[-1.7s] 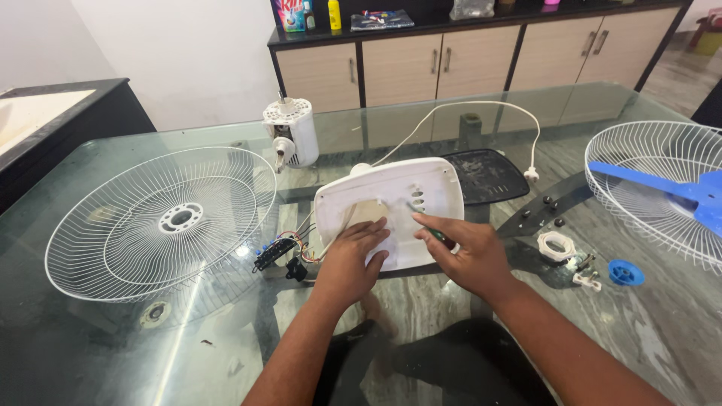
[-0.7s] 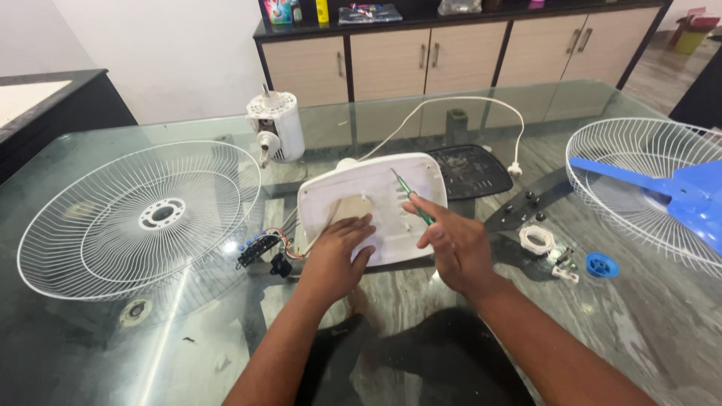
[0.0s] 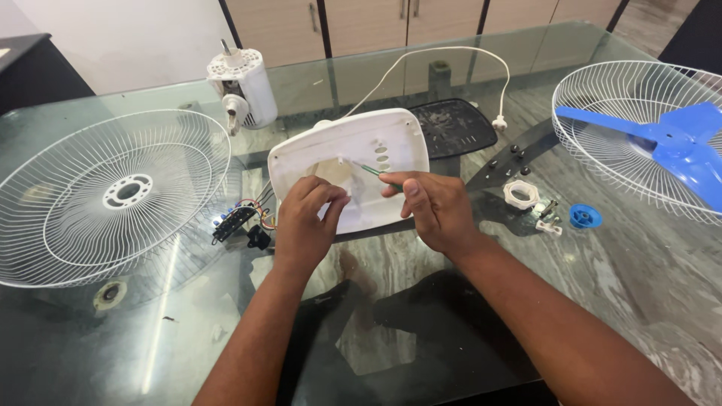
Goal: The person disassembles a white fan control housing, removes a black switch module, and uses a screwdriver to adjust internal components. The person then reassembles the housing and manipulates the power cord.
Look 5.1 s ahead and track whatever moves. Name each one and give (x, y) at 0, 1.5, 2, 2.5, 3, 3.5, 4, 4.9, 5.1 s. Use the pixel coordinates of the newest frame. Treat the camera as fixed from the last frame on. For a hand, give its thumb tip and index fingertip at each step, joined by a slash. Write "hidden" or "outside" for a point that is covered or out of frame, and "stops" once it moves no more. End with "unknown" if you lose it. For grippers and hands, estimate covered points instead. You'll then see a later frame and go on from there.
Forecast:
white fan base housing: (350, 169) (368, 172) (367, 172) (367, 172) (367, 170) (369, 171) (372, 168) stops
green screwdriver: (381, 176) (471, 101) (451, 140) (446, 140) (428, 127) (425, 148) (420, 182) (415, 210) (417, 203)
black switch module with blue buttons: (233, 222) (255, 208) (259, 210) (231, 179) (225, 166) (281, 163) (322, 174) (362, 192) (360, 185)
left hand: (346, 199)/(340, 195) (244, 211)/(245, 186) (254, 231)/(252, 196) (240, 187)/(219, 151) (258, 165)/(213, 139) (294, 175)/(263, 135) (319, 184)/(310, 129) (344, 200)/(353, 154) (312, 178)/(301, 143)
right hand: (407, 181)/(385, 176) (473, 144)/(465, 125) (438, 159)/(446, 124) (434, 164)/(442, 127) (427, 171)/(426, 132) (421, 168)/(420, 140) (412, 180)/(412, 176) (385, 207)/(388, 198) (388, 201)/(390, 195)

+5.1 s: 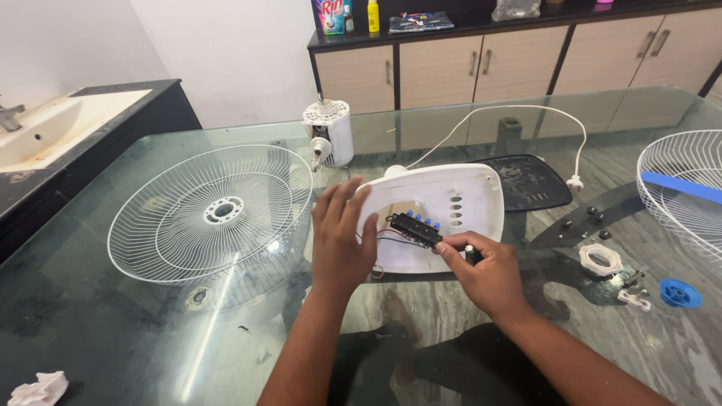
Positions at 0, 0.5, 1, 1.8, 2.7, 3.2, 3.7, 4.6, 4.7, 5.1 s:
white fan base housing: (431, 214) (437, 215) (435, 211) (435, 211) (428, 212) (428, 212) (428, 212) (432, 210) (434, 212) (457, 203)
green screwdriver: (469, 253) (489, 239) (488, 239) (484, 247) (472, 247) (461, 252) (461, 261) (504, 224) (507, 223) (531, 210)
black switch module with blue buttons: (415, 229) (432, 219) (428, 217) (433, 229) (425, 241) (416, 265) (385, 339) (349, 301) (342, 302) (316, 258)
white power cord with plug: (493, 107) (493, 107) (493, 107) (489, 110) (485, 110) (481, 106) (469, 106) (462, 102) (458, 101) (444, 110)
beige sleeved wire bundle: (389, 212) (389, 212) (389, 212) (389, 212) (389, 212) (389, 212) (389, 212) (371, 210) (369, 219) (398, 214)
left hand: (372, 219)/(368, 187) (362, 214)/(355, 192) (371, 221)/(360, 211) (368, 217)/(359, 233) (367, 236)/(364, 258) (370, 250)/(366, 256) (371, 258)/(373, 259) (318, 221)/(322, 211) (302, 216)/(307, 208) (307, 223)/(283, 218)
right hand: (441, 247)/(443, 242) (457, 233)/(454, 232) (461, 226)/(462, 218) (463, 231)/(466, 228) (451, 234)/(453, 230) (430, 253)/(438, 239) (428, 265)/(426, 262) (485, 220)/(493, 213) (490, 221)/(495, 214) (517, 205)/(527, 204)

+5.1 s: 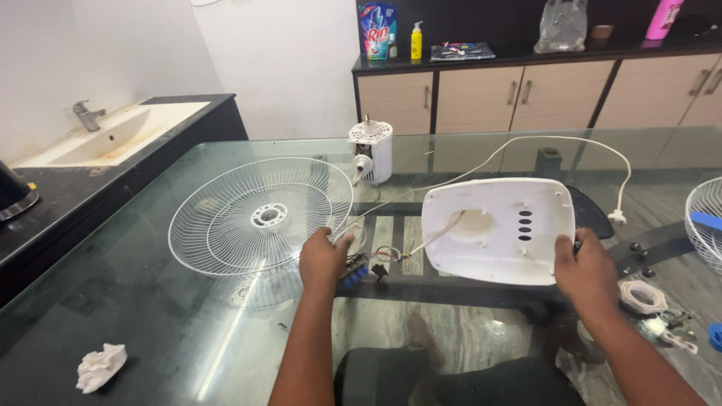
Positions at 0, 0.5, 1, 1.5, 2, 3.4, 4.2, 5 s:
white fan base housing: (499, 230) (507, 228) (536, 200) (551, 192) (539, 193) (507, 203) (495, 209) (470, 220)
green screwdriver: (576, 245) (585, 250) (606, 248) (613, 250) (602, 252) (574, 255) (563, 256) (549, 262)
black switch module with blue buttons: (354, 270) (391, 292) (412, 290) (484, 281) (461, 301) (448, 312) (437, 312) (437, 312)
white power cord with plug: (508, 141) (543, 131) stops
beige sleeved wire bundle: (438, 235) (452, 232) (469, 188) (476, 183) (486, 211) (461, 203) (453, 212) (442, 213)
left hand: (349, 234)/(327, 228) (416, 242)/(415, 241) (436, 252)/(426, 247) (427, 226)/(421, 223) (449, 253)/(461, 249) (433, 225)/(442, 248) (434, 231)/(441, 228) (425, 228)/(431, 225)
right hand: (563, 238)/(572, 238) (573, 241)/(581, 241) (590, 233)/(586, 234) (598, 231)/(595, 223) (582, 235)/(578, 225) (555, 240)/(552, 230) (544, 244)/(540, 236) (532, 249)/(538, 242)

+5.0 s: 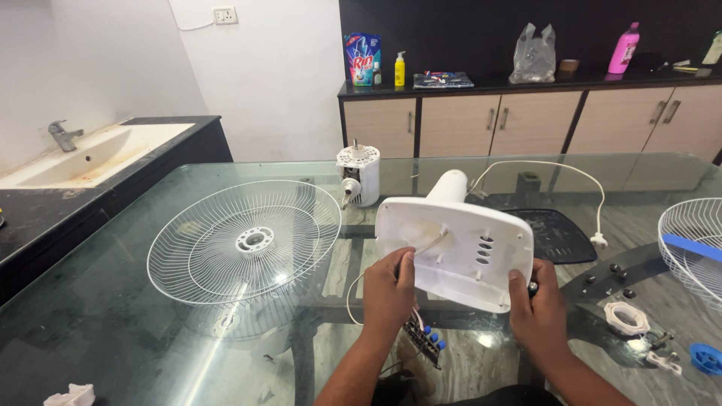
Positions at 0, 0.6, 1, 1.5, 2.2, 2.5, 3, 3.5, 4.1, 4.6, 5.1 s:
white fan base housing: (455, 246) (454, 240) (442, 244) (429, 251) (410, 269) (425, 276) (454, 293) (455, 294) (453, 299) (456, 300) (459, 301)
green screwdriver: (531, 288) (542, 287) (525, 299) (498, 307) (552, 281) (580, 268) (628, 286) (634, 285) (639, 279) (652, 266) (660, 269)
beige sleeved wire bundle: (429, 244) (425, 255) (412, 259) (507, 167) (561, 185) (561, 185) (648, 229) (646, 228) (648, 233) (655, 232) (661, 242)
left hand: (411, 255)/(417, 252) (425, 262)/(428, 254) (408, 256)/(415, 253) (381, 247)/(400, 247) (381, 253)/(391, 259) (389, 267)/(402, 266) (415, 284)/(430, 285) (418, 286)/(431, 292) (420, 288)/(430, 292) (420, 290)/(432, 292) (423, 290)/(430, 304)
right hand: (515, 275)/(520, 268) (526, 273)/(537, 263) (509, 291)/(522, 269) (480, 305)/(497, 278) (428, 352)/(439, 319) (534, 256)/(566, 231) (571, 253)/(608, 234) (589, 246)/(608, 244) (607, 238)/(625, 242) (586, 249)/(609, 228) (598, 256)/(609, 244)

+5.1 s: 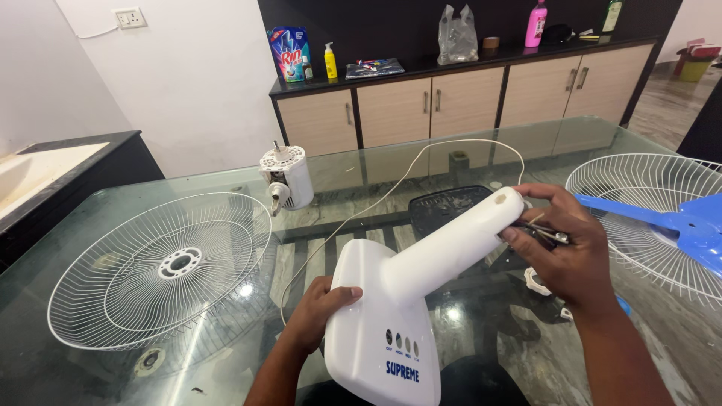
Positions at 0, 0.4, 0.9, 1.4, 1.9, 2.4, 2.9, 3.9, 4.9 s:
white fan base housing: (393, 298) (392, 298) (378, 300) (375, 297) (363, 296) (349, 296) (343, 296) (339, 292) (329, 299)
green screwdriver: (558, 237) (553, 235) (607, 240) (679, 232) (684, 234) (644, 229) (639, 229) (641, 226) (597, 251)
beige sleeved wire bundle: (521, 227) (519, 227) (532, 217) (570, 198) (570, 208) (536, 203) (528, 201) (527, 202) (490, 199)
left hand: (354, 294)/(366, 305) (353, 292)/(366, 299) (345, 289)/(360, 291) (335, 284)/(354, 287) (330, 282)/(348, 279) (314, 278)/(330, 285) (310, 277)/(326, 289) (314, 280)/(316, 283) (301, 272)/(319, 275)
right hand: (506, 233)/(514, 220) (513, 223)/(515, 215) (580, 201)/(576, 203) (662, 191)/(670, 195) (667, 195)/(673, 200) (623, 196)/(628, 200) (614, 194)/(620, 200) (620, 196)/(627, 202) (569, 226)/(590, 229)

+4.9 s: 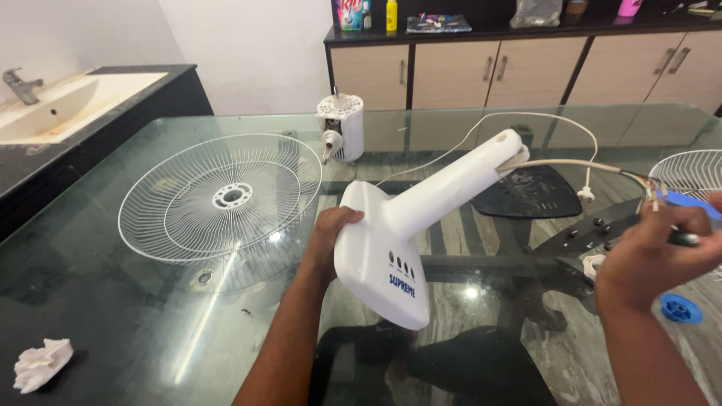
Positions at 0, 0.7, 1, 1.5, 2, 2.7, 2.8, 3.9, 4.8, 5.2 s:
white fan base housing: (391, 237) (432, 227) (438, 223) (442, 223) (436, 225) (429, 223) (429, 223) (429, 223) (437, 210) (397, 232)
green screwdriver: (683, 238) (529, 257) (477, 263) (482, 260) (484, 259) (521, 281) (500, 298) (485, 264) (492, 249) (493, 249)
black switch module with blue buttons: hidden (371, 270) (371, 270) (373, 268) (384, 263) (397, 246) (401, 247) (437, 232) (428, 224) (424, 225)
beige sleeved wire bundle: (575, 162) (536, 242) (536, 242) (536, 242) (536, 242) (536, 242) (536, 242) (536, 242) (536, 242) hidden
left hand: (354, 214)/(369, 221) (362, 201)/(381, 200) (360, 216)/(360, 205) (357, 282)/(365, 247) (381, 276)/(378, 253) (393, 224)/(396, 201) (397, 226)/(402, 207) (432, 250)/(432, 225) (430, 244)/(424, 207) (430, 241)/(419, 210)
right hand: (654, 208)/(679, 213) (415, 289)/(454, 231) (440, 274)/(470, 223) (445, 266)/(468, 221) (445, 268)/(468, 217) (469, 257)/(495, 229) (457, 267)/(472, 242) (446, 244)/(459, 231) (460, 254)/(476, 235) (463, 243)/(462, 231)

